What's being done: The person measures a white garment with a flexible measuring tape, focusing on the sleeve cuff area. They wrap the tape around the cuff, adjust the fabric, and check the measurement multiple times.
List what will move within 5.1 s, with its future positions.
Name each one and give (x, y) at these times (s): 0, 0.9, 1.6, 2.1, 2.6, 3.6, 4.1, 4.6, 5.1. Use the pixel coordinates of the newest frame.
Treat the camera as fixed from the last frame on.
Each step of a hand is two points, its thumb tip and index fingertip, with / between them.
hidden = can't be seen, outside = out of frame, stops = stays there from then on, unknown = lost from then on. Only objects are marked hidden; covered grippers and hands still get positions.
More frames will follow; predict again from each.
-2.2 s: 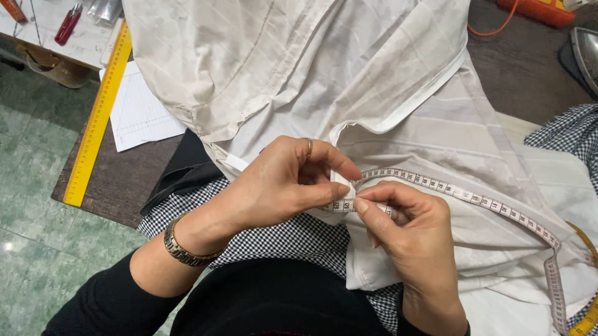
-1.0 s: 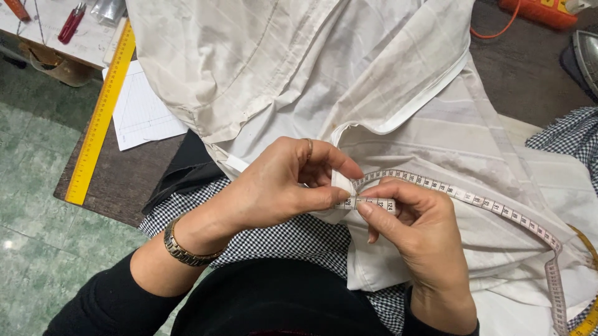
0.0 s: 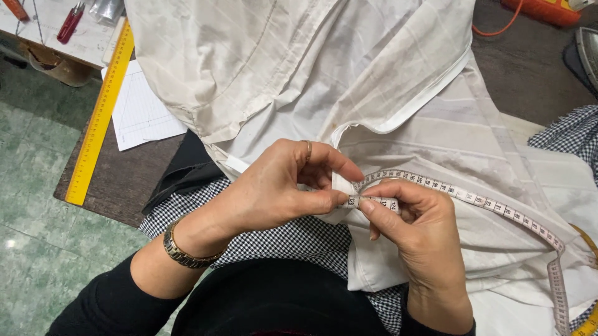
white garment: (358, 126) (357, 125) (356, 125) (355, 125) (354, 122) (347, 119) stops
left hand: (348, 200)/(359, 182) (344, 200)/(357, 185) (339, 200)/(359, 188) (340, 203)/(357, 188) (323, 161)/(329, 144) (345, 204)/(354, 186) (370, 228)/(342, 183) (366, 232)/(345, 211) (352, 210)/(343, 208)
right hand: (360, 204)/(361, 197) (355, 205)/(357, 201) (353, 206)/(356, 201) (350, 205)/(355, 204) (354, 197)/(357, 200) (350, 198)/(352, 193) (344, 198)/(338, 183) (349, 197)/(343, 180) (354, 197)/(348, 177)

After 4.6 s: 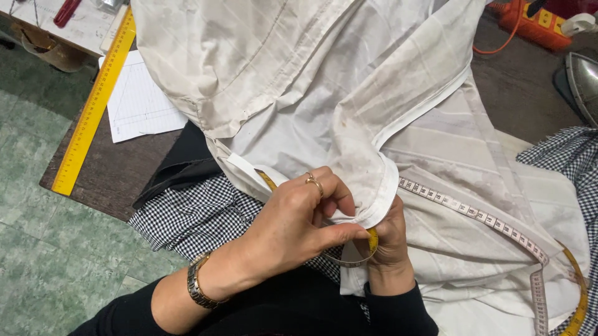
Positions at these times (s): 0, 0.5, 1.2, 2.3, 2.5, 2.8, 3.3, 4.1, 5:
left hand: (366, 236)/(346, 214) (354, 214)/(344, 211) (333, 202)/(330, 199) (352, 200)/(332, 196) (343, 207)/(337, 208) (332, 196)/(335, 209) (345, 194)/(341, 197) (340, 188)/(323, 192) (337, 212)/(343, 180)
right hand: (349, 201)/(343, 184) (354, 201)/(348, 180) (363, 202)/(358, 177) (351, 206)/(357, 211) (349, 211)/(353, 216) (354, 209)/(359, 213) (353, 208)/(356, 211) (344, 207)/(348, 210) (344, 206)/(349, 209)

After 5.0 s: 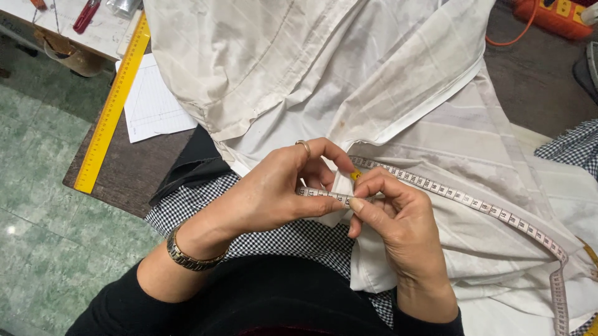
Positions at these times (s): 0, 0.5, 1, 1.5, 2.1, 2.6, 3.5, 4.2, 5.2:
white garment: (364, 123) (364, 123) (363, 123) (363, 122) (363, 121) (365, 117) (373, 106) (374, 105) (358, 108)
yellow and white measuring tape: (469, 201) (469, 200) (468, 201) (468, 201) (468, 199) (472, 197) (465, 205) (448, 202) (469, 211)
left hand: (343, 207)/(349, 175) (331, 212)/(352, 182) (335, 201)/(340, 168) (335, 199)/(335, 193) (334, 199)/(330, 200) (327, 197)/(330, 198) (293, 184)/(289, 185) (293, 184)/(287, 184) (326, 186)/(308, 194)
right hand: (351, 202)/(356, 204) (352, 199)/(357, 202) (350, 201)/(354, 204) (351, 200)/(355, 202) (351, 200)/(356, 201) (349, 198)/(356, 198) outside (597, 272)/outside (336, 175)/(338, 187)

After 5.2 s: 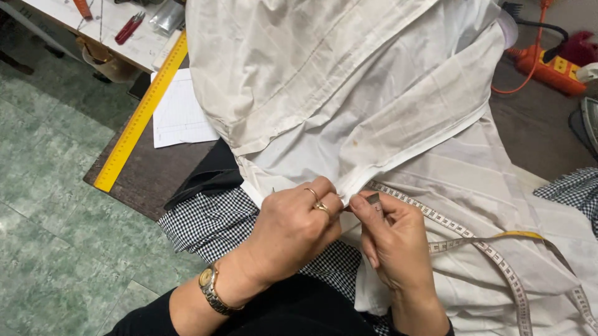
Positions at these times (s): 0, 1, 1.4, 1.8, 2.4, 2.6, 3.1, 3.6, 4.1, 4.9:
yellow and white measuring tape: (477, 243) (483, 250) (485, 252) (487, 254) (482, 249) (483, 249) (482, 246) stops
left hand: (343, 208)/(327, 214) (349, 208)/(348, 208) (348, 200)/(350, 205) (346, 199)/(348, 206) (349, 201)/(352, 208) (348, 200)/(352, 207) (349, 210)/(349, 204) stops
right hand: (352, 199)/(352, 210) (381, 201)/(369, 205) (389, 216)/(379, 197) (403, 218)/(374, 206) (358, 225)/(371, 224) (361, 221)/(373, 222) (378, 212)/(378, 219) (363, 227)/(363, 218) (356, 227)/(361, 218) (355, 233)/(359, 214)

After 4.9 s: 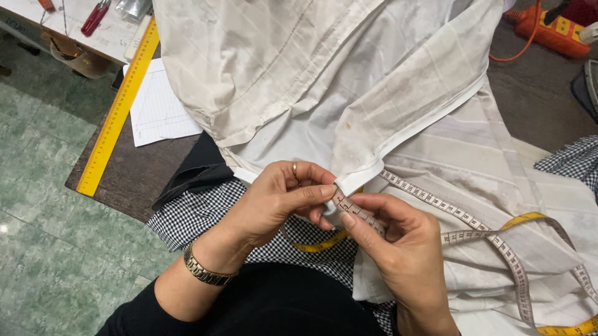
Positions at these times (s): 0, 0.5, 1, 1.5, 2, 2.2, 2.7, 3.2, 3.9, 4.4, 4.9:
yellow and white measuring tape: (477, 224) (476, 226) (478, 228) (482, 231) (480, 229) (481, 231) (479, 236) stops
left hand: (333, 193)/(335, 187) (340, 195)/(340, 187) (345, 196)/(344, 190) (344, 190)/(343, 184) (338, 182)/(332, 194) (343, 189)/(326, 224) (318, 158)/(314, 175) (336, 185)/(323, 159) (345, 204)/(352, 167) (344, 204)/(346, 190) (344, 204)/(348, 189)
right hand: (345, 219)/(349, 200) (353, 211)/(353, 202) (356, 206)/(357, 201) (364, 223)/(366, 214) (366, 234)/(365, 210) (364, 239)/(359, 212) (362, 215)/(365, 210) (361, 215)/(360, 203) (353, 212)/(350, 205) (352, 212)/(351, 210) (351, 213)/(357, 216)

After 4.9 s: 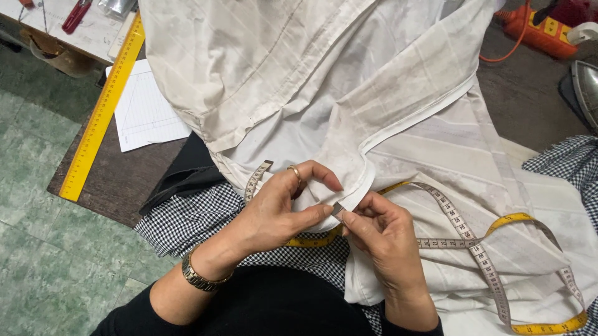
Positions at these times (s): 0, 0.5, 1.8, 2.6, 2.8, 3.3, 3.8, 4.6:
white garment: (363, 132) (358, 131) (340, 84) (386, 59) (414, 3) (381, 37) (364, 57) (364, 57)
yellow and white measuring tape: (470, 240) (474, 239) (420, 219) (451, 192) (510, 156) (416, 124) (437, 136) (437, 136)
blue pen: hidden hidden hidden hidden (344, 205) (344, 205) (344, 205) (408, 206)
left hand: (334, 207)/(338, 191) (330, 202)/(332, 188) (317, 206)/(330, 176) (366, 124)/(424, 96) (487, 52)/(541, 32) (362, 118)/(381, 88) (209, 112)/(212, 101) (173, 126)/(153, 110)
right hand: (342, 214)/(347, 217) (336, 210)/(340, 212) (365, 224)/(367, 209) (370, 205)/(424, 158) (490, 161)/(513, 125) (400, 148)/(428, 117) (373, 209)/(373, 198) (376, 201)/(383, 197)

